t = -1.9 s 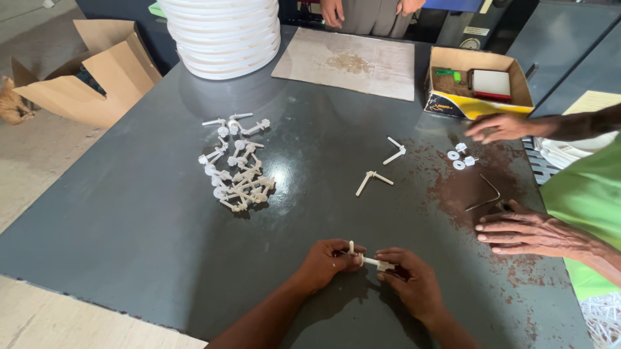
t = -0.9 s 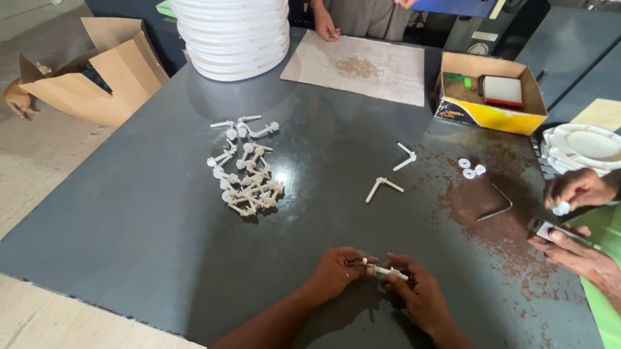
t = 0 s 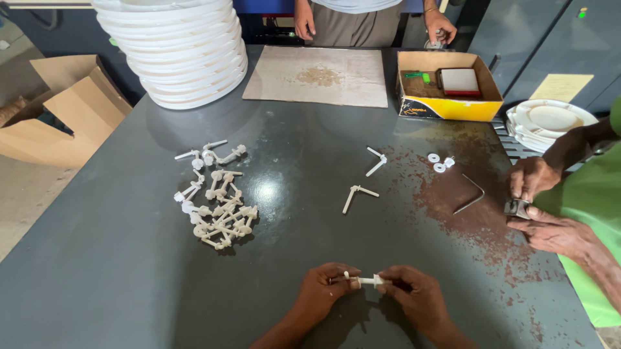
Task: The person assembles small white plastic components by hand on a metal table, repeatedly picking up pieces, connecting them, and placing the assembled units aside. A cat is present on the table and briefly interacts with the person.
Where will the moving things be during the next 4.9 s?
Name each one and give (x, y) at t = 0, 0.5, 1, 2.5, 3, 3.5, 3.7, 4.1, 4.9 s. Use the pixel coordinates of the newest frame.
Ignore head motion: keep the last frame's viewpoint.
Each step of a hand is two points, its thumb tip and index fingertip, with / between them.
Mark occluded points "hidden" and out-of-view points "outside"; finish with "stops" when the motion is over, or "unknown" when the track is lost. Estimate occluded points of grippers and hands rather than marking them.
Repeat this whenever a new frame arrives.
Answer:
white plastic hinge bolt with nut: (363, 280) (361, 281) (246, 212) (266, 166) stops
white L-shaped plastic bolt: (380, 160) (380, 160) (380, 160) (380, 160) (359, 206) (367, 240) (361, 244) (368, 234) (369, 242)
white L-shaped plastic bolt: (355, 191) (355, 191) (355, 191) (355, 191) (348, 237) (391, 314) stops
white plastic washer: (434, 158) (434, 158) (434, 158) hidden hidden hidden hidden hidden (391, 250)
white plastic washer: (440, 168) (440, 168) (440, 168) (436, 172) (399, 213) hidden hidden hidden hidden
left hand: (357, 284)/(359, 277) (356, 284)/(358, 276) (243, 223)/(239, 223) (327, 240)/(319, 239) (330, 237)/(322, 237) (343, 237)/(349, 222) (358, 237)/(370, 229) (355, 230)/(354, 223) (355, 246)/(358, 234)
right hand: (382, 287)/(382, 276) (383, 286)/(382, 277) (380, 288)/(380, 287) (392, 154)/(410, 149) (355, 222)/(356, 204) (401, 273)/(388, 259) (394, 268)/(383, 251) (398, 249)/(392, 239) (391, 258)/(392, 242)

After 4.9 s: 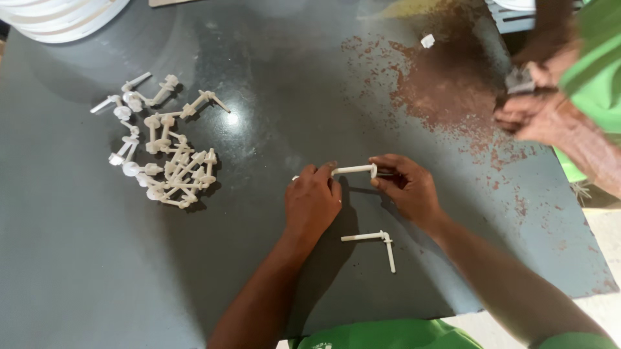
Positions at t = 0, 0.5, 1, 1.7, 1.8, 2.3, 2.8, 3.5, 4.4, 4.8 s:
white L-shaped plastic bolt: (347, 171) (350, 174) (372, 179) (378, 183) (376, 187) (374, 188) (377, 190) (376, 196) (373, 193) (372, 198)
white plastic washer: (374, 171) (376, 171) (369, 179) (382, 180) (379, 184) (376, 188) (381, 190) (379, 195) stops
white plastic washer: hidden (398, 185) (395, 186) hidden hidden hidden (411, 193) hidden hidden hidden
left hand: (332, 181)/(333, 164) (335, 182)/(338, 169) (364, 194)/(365, 175) (372, 207)/(378, 184) (373, 203)/(374, 187) (367, 197)/(363, 189) (369, 200)/(363, 191) (371, 203)/(362, 196) (365, 201)/(363, 195) (363, 203)/(364, 193)
right hand: (375, 181)/(374, 161) (377, 180)/(383, 181) (371, 188)/(374, 170) (383, 186)/(386, 175) (381, 191)/(382, 181) (377, 198)/(374, 178) (382, 204)/(380, 174) (379, 205)/(372, 188) stops

